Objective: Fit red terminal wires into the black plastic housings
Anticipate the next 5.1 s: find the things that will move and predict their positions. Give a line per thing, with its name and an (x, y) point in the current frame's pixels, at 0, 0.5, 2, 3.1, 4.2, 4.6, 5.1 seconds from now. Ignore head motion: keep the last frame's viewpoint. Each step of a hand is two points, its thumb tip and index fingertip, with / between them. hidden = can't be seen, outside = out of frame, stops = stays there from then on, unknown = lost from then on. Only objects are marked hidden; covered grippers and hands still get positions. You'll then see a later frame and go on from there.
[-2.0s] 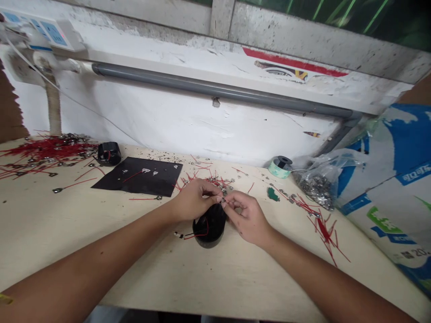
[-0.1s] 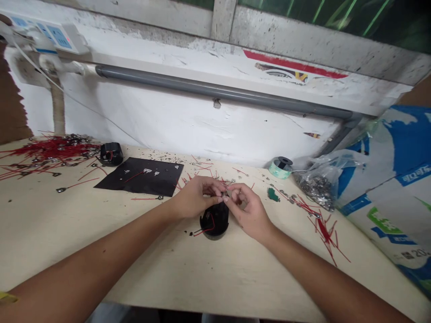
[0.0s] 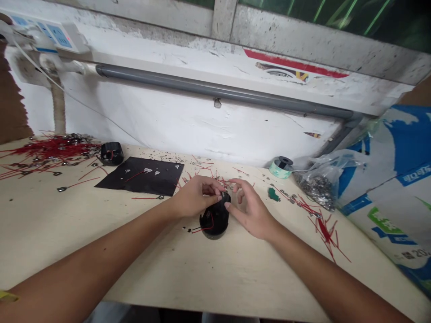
black plastic housing with red wires: (215, 217) (218, 212) (222, 205) (225, 215) (222, 214) (221, 213) (226, 204)
left hand: (224, 199)/(226, 193) (222, 194)/(225, 191) (224, 187)/(226, 185) (224, 204)/(223, 208) (218, 204)/(221, 207) (218, 205)/(222, 207) (224, 188)/(223, 175)

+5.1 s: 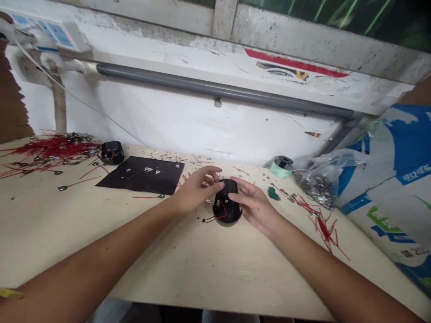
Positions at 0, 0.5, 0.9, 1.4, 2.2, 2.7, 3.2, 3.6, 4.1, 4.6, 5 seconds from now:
black plastic housing with red wires: (227, 203) (229, 202) (230, 207) (231, 207) (240, 181) (239, 183) (228, 191) (229, 192) (226, 195) (224, 198) (228, 196)
left hand: (225, 187)/(224, 174) (224, 194)/(224, 193) (225, 201)/(228, 196) (229, 200)/(228, 197) (223, 184)/(219, 183) (216, 181)/(214, 178) (214, 183)/(221, 176) (222, 191)/(229, 185) (221, 190)/(227, 192) (222, 191)/(226, 197) (225, 185)/(225, 187)
right hand: (230, 195)/(230, 178) (228, 194)/(223, 185) (228, 199)/(224, 189) (227, 198)/(225, 191) (246, 178)/(249, 179) (248, 177)/(251, 182) (236, 185)/(241, 187) (234, 187)/(239, 188) (233, 187)/(237, 190) (230, 189)/(238, 195) (235, 186)/(234, 188)

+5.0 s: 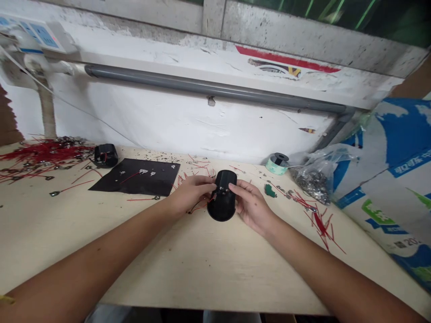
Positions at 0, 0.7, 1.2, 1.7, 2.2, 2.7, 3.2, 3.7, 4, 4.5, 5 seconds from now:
black plastic housing with red wires: (223, 196) (225, 203) (226, 203) (225, 204) (225, 202) (228, 187) (223, 192) (222, 193) (223, 192) (226, 188) (227, 188)
left hand: (220, 185)/(220, 186) (225, 196)/(222, 197) (226, 195)/(222, 197) (226, 196)/(222, 198) (226, 195)/(220, 197) (200, 169)/(202, 171) (216, 189)/(223, 184) (218, 191)/(223, 191) (220, 195)/(224, 196) (222, 197)/(225, 199) (221, 196)/(227, 195)
right hand: (230, 185)/(229, 187) (223, 195)/(224, 187) (223, 195)/(223, 188) (223, 195)/(222, 188) (223, 194)/(224, 188) (237, 181)/(240, 183) (227, 185)/(230, 183) (227, 185)/(230, 184) (229, 185)/(230, 184) (231, 185)/(234, 184) (233, 183)/(236, 184)

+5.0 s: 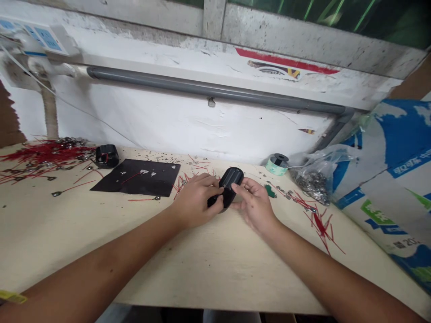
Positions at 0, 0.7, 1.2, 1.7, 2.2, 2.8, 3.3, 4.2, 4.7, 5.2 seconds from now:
black plastic housing with red wires: (227, 188) (228, 186) (229, 187) (226, 190) (227, 188) (248, 184) (234, 198) (232, 200) (231, 201) (229, 207)
left hand: (221, 197)/(228, 195) (219, 196)/(226, 192) (217, 191)/(228, 185) (225, 200)/(228, 195) (214, 183)/(223, 179) (201, 187)/(208, 186) (203, 184)/(205, 189) (210, 179)/(209, 182) (210, 179)/(215, 176) (215, 183)/(220, 183)
right hand: (233, 183)/(236, 184) (237, 180)/(240, 182) (236, 180)/(238, 182) (233, 185)/(236, 186) (237, 181)/(237, 180) (252, 175)/(255, 178) (238, 182)/(240, 171) (236, 188)/(234, 181) (232, 187)/(228, 176) (222, 196)/(212, 195)

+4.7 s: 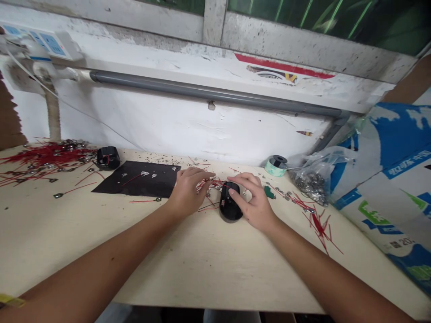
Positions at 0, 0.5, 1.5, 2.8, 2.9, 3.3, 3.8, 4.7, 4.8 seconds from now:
red wire with metal terminal: (211, 179) (216, 186) (216, 212) (222, 186) (223, 186) (223, 189) stops
left hand: (210, 181)/(215, 178) (216, 184)/(220, 185) (217, 217)/(219, 215) (217, 186)/(218, 188) (218, 188)/(219, 189) (220, 190)/(225, 190) (221, 192)/(227, 193) stops
right hand: (232, 189)/(228, 178) (222, 198)/(213, 196) (232, 187)/(228, 192) (229, 189)/(229, 188) (229, 189)/(229, 189) (226, 193)/(223, 191) (225, 195)/(220, 196) (227, 195)/(221, 200) (227, 195)/(221, 200)

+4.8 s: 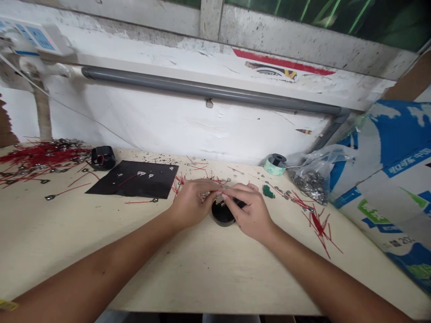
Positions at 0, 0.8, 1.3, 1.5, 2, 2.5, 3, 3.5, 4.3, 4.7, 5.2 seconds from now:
red wire with metal terminal: (222, 191) (222, 191) (221, 192) (221, 191) (221, 191) (222, 192) (222, 192) (225, 181) (218, 187) (220, 194) (221, 198)
left hand: (219, 191)/(225, 195) (219, 189)/(225, 193) (219, 190)/(226, 196) (220, 189)/(225, 196) (219, 189)/(226, 195) (219, 189)/(226, 195) (219, 189)/(225, 196) (218, 187)/(223, 186) (217, 189)/(221, 190) (220, 193)/(224, 199) (222, 199)/(227, 204)
right hand: (225, 195)/(219, 201) (226, 194)/(220, 200) (227, 196)/(221, 202) (225, 194)/(222, 202) (226, 195)/(220, 200) (228, 196)/(222, 203) (228, 196)/(222, 201) (233, 183)/(230, 184) (242, 185)/(245, 181) (231, 183)/(230, 179) (227, 185)/(226, 181)

